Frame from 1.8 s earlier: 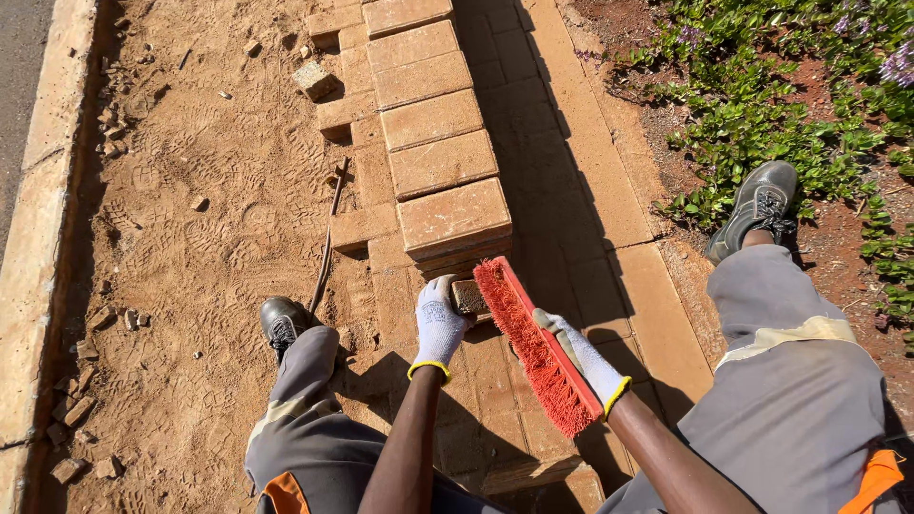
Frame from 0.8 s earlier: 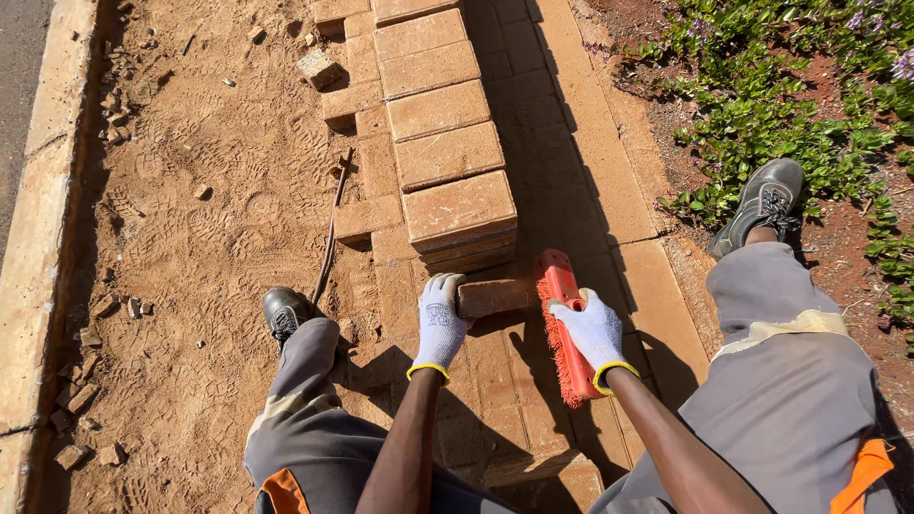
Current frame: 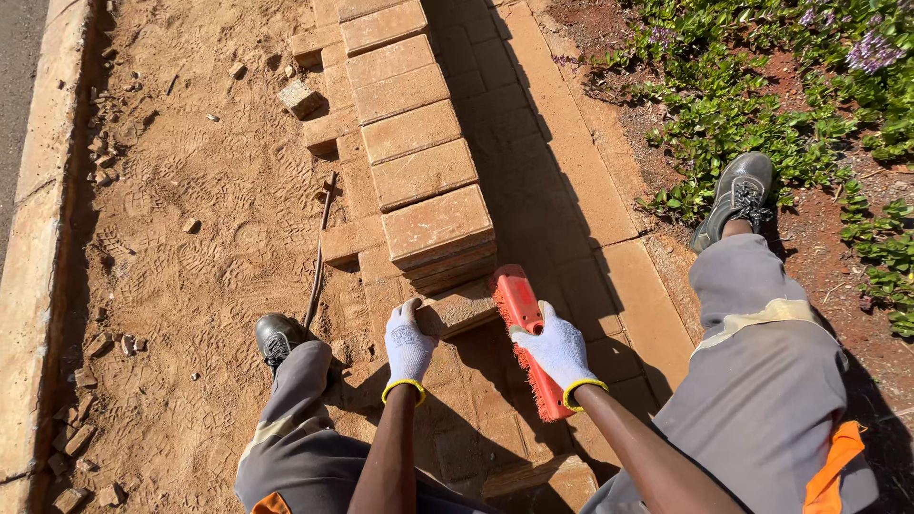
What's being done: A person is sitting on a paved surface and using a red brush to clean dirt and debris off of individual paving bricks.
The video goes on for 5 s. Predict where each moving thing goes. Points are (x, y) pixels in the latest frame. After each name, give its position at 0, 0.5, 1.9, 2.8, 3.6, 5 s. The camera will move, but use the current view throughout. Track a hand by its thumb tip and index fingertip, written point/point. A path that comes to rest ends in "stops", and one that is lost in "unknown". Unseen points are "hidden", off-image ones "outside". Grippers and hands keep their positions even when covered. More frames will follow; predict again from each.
red brush head: (533, 341) (532, 361) (523, 310) (525, 329) (564, 343) (535, 322)
tan paving brick: (457, 310) (455, 310) (463, 282) (464, 291) (459, 324) (459, 305)
left hand: (437, 343)/(417, 306) (480, 317)/(458, 286) (476, 306)/(460, 264) (477, 302)/(465, 266) (511, 325)/(513, 301) (471, 347)/(433, 329)
right hand: (505, 333)/(538, 307) (519, 334)/(540, 334) (501, 299)/(528, 276) (510, 314)/(531, 295) (556, 316)/(558, 317) (538, 305)/(548, 307)

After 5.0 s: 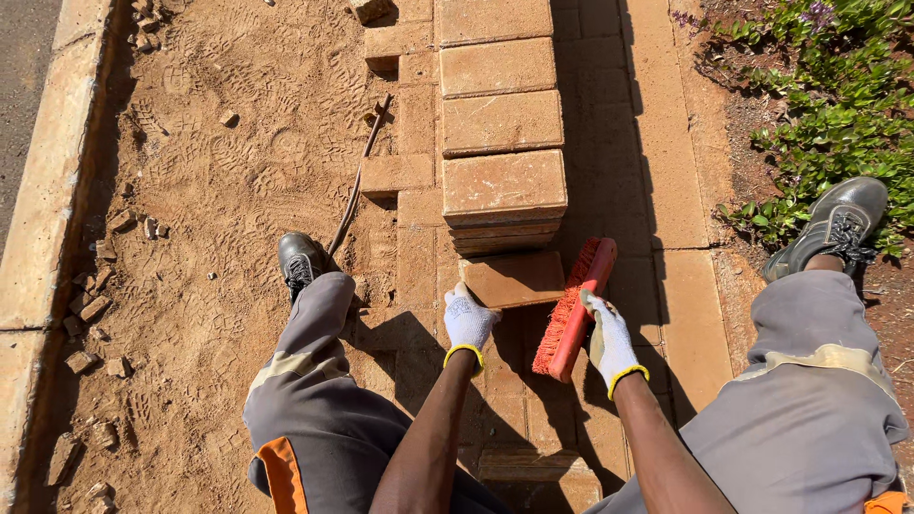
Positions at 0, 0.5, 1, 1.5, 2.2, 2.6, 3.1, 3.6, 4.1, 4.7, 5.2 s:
red brush head: (576, 308) (566, 300) (574, 297) (665, 254) (678, 225) (771, 295) (723, 284) (585, 352) (670, 377) (596, 348) (615, 362)
tan paving brick: (536, 480) (536, 480) (536, 480) (544, 505) (553, 467) (573, 391) (521, 331) (529, 285) (509, 281) (502, 271) (518, 269)
left hand: (502, 319)/(465, 288) (488, 302)/(452, 274) (488, 302)/(455, 277) (545, 507)/(507, 490) (557, 470)/(524, 447) (623, 405)/(569, 365) (540, 347)/(523, 316) (537, 313)/(530, 276) (488, 308)/(465, 261) (459, 288)/(453, 254) (470, 282)/(466, 251)
right hand: (585, 292)/(593, 296) (578, 280)/(580, 285) (576, 278)/(585, 282) (680, 252)/(671, 244) (692, 234)/(681, 217) (824, 282)/(805, 288) (788, 258)/(769, 242) (612, 330)/(597, 334) (691, 308)/(645, 372) (608, 325)/(579, 325) (629, 339)/(586, 341)

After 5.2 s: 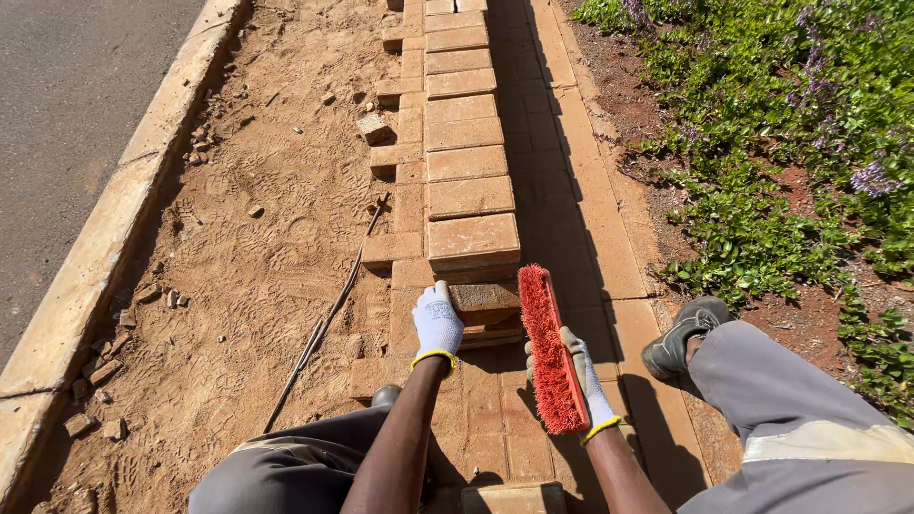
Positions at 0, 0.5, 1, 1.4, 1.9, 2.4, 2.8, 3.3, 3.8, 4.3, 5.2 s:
red brush head: (551, 348) (502, 345) (508, 341) (512, 342) (541, 366) (551, 337) (553, 323) (565, 333) (535, 312) (539, 325) (630, 305)
tan paving brick: (483, 300) (492, 298) (494, 301) (487, 308) (495, 298) (474, 285) (493, 280) (497, 282) (488, 280) (487, 286) (482, 299)
left hand: (447, 312)/(443, 287) (462, 312)/(461, 281) (467, 313)/(466, 280) (467, 314)/(465, 280) (472, 310)/(472, 277) (477, 305)/(460, 253) (498, 299)/(486, 262) (496, 298)/(483, 264) (496, 296)/(484, 264) (497, 308)/(486, 269) (491, 314)/(494, 283)
right hand: (558, 328)/(530, 337) (494, 338)/(519, 311) (500, 334)/(530, 312) (505, 323)/(539, 304) (529, 344)/(552, 349) (552, 321)/(569, 317) (534, 325)/(540, 320) (581, 325)/(570, 318) (513, 310)/(542, 276) (525, 323)/(559, 276) (628, 271)/(618, 259)

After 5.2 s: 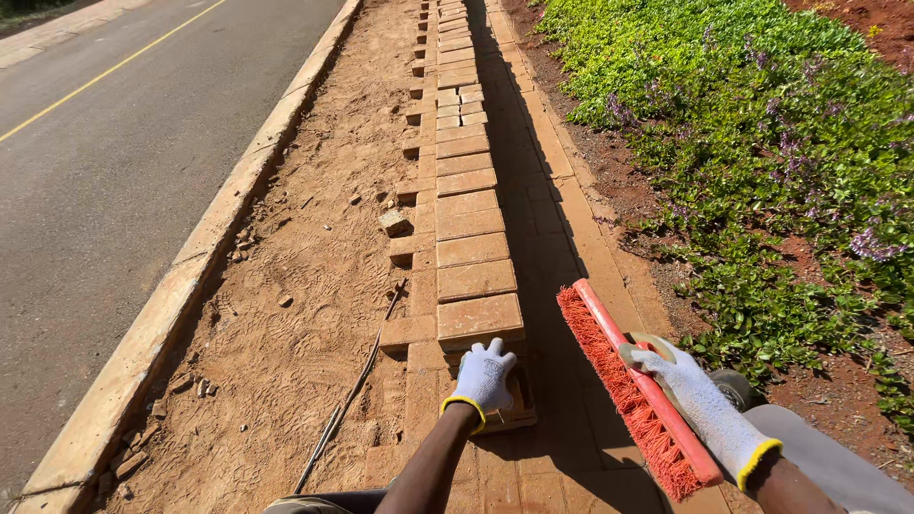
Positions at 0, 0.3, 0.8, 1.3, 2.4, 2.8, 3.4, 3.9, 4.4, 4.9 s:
red brush head: (637, 387) (638, 382) (622, 373) (536, 407) (562, 443) (554, 439) (568, 455) (569, 433) (540, 423) (564, 392)
tan paving brick: (494, 384) (499, 388) (479, 389) (467, 358) (466, 379) (460, 370) (468, 376) (480, 366) (462, 376) (473, 366)
left hand: (504, 399)/(505, 367) (503, 401)/(492, 357) (488, 419)/(467, 374) (480, 395)/(458, 363) (463, 409)/(449, 374) (463, 403)/(449, 360) (465, 430)/(454, 391) (492, 408)/(478, 372) (502, 403)/(485, 361) (505, 400)/(494, 355)
right hand: (629, 352)/(620, 340) (652, 367)/(635, 341) (637, 353)/(628, 341) (524, 409)/(542, 367) (537, 423)/(561, 411) (529, 426)/(555, 412) (553, 440)/(567, 441) (554, 417)/(567, 422) (518, 399)/(538, 373) (562, 356)/(546, 379)

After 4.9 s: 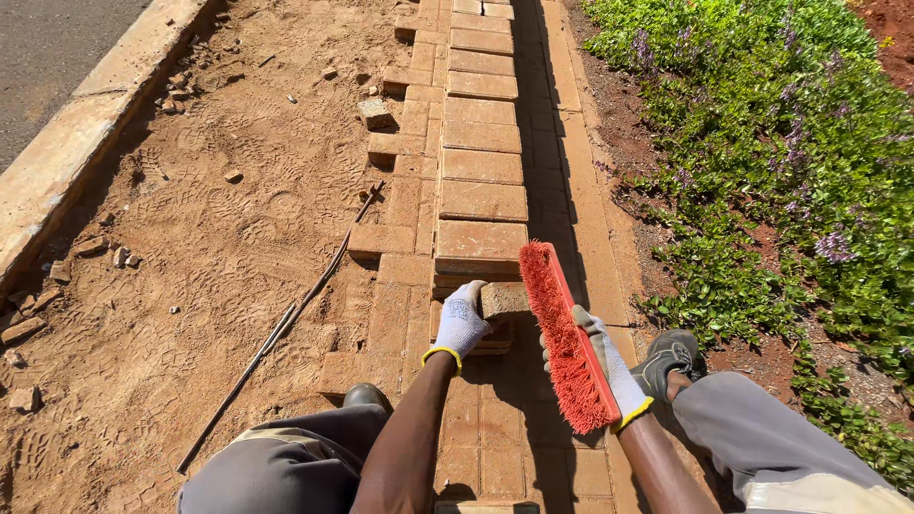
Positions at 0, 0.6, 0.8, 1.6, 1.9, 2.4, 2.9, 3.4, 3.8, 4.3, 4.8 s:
red brush head: (567, 337) (558, 330) (579, 336) (672, 347) (690, 339) (685, 343) (687, 342) (675, 344) (672, 318) (685, 305) (699, 304)
tan paving brick: (503, 300) (501, 300) (502, 300) (475, 320) (480, 328) (480, 317) (472, 319) (475, 328) stops
tan paving brick: (486, 508) (486, 508) (486, 508) (486, 508) (486, 508) (486, 508) (486, 508) (486, 508) outside outside (604, 475)
left hand: (491, 332)/(488, 286) (492, 331)/(488, 285) (493, 331)/(486, 284) (484, 346)/(492, 308) (492, 362)/(499, 318) (484, 347)/(486, 307) (464, 340)/(418, 320) (463, 348)/(416, 337) (489, 475)/(453, 496) (493, 465)/(455, 483) (569, 475)/(541, 437)
right hand: (572, 301)/(551, 321) (538, 327)/(566, 297) (554, 322)/(578, 305) (650, 337)/(670, 298) (667, 331)/(685, 296) (669, 331)/(678, 301) (672, 333)/(683, 300) (662, 330)/(675, 302) (657, 317)/(683, 283) (670, 305)/(688, 279) (682, 294)/(709, 265)

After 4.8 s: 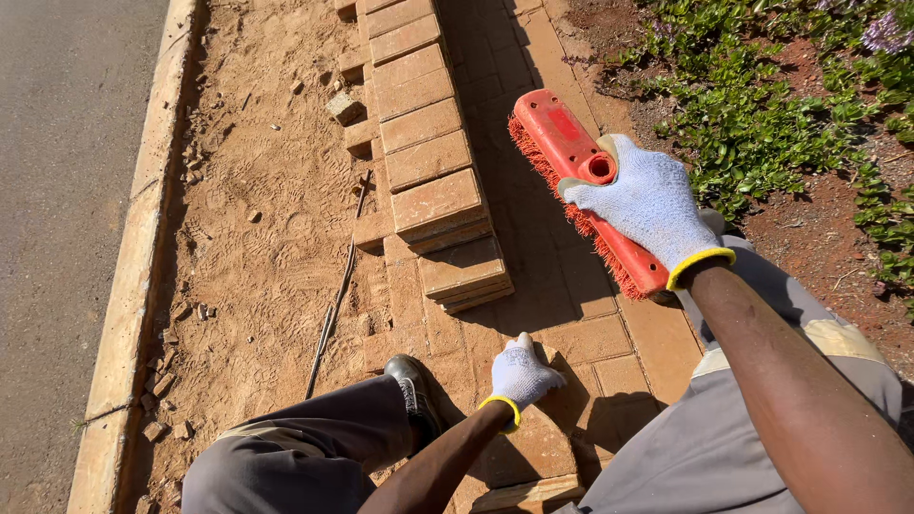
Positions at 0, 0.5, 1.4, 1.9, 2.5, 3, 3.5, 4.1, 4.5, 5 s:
red brush head: (590, 193) (583, 183) (493, 305) (477, 299) (496, 301) (517, 300) (525, 288) (511, 320) (505, 285) (521, 262)
tan paving brick: (550, 380) (456, 267) (397, 270) (375, 264) (387, 272) (396, 272) (401, 276) (412, 274) (414, 268) (426, 251)
left hand: (562, 384)/(534, 357) (445, 280)/(428, 262) (431, 284)/(417, 250) (424, 279)/(412, 251) (422, 280)/(419, 250) (419, 280)/(412, 250) (429, 277)/(421, 244) (441, 279)/(438, 238) (461, 275)/(441, 244) (475, 260)/(448, 241)
right hand: (557, 193)/(598, 147) (589, 146)/(587, 149) (494, 280)/(469, 297) (484, 279)/(455, 295) (481, 289)/(505, 265) (497, 287)/(518, 268) (511, 281)/(539, 277) (504, 305)/(539, 286) (509, 275)/(518, 256) (520, 242)/(497, 267)

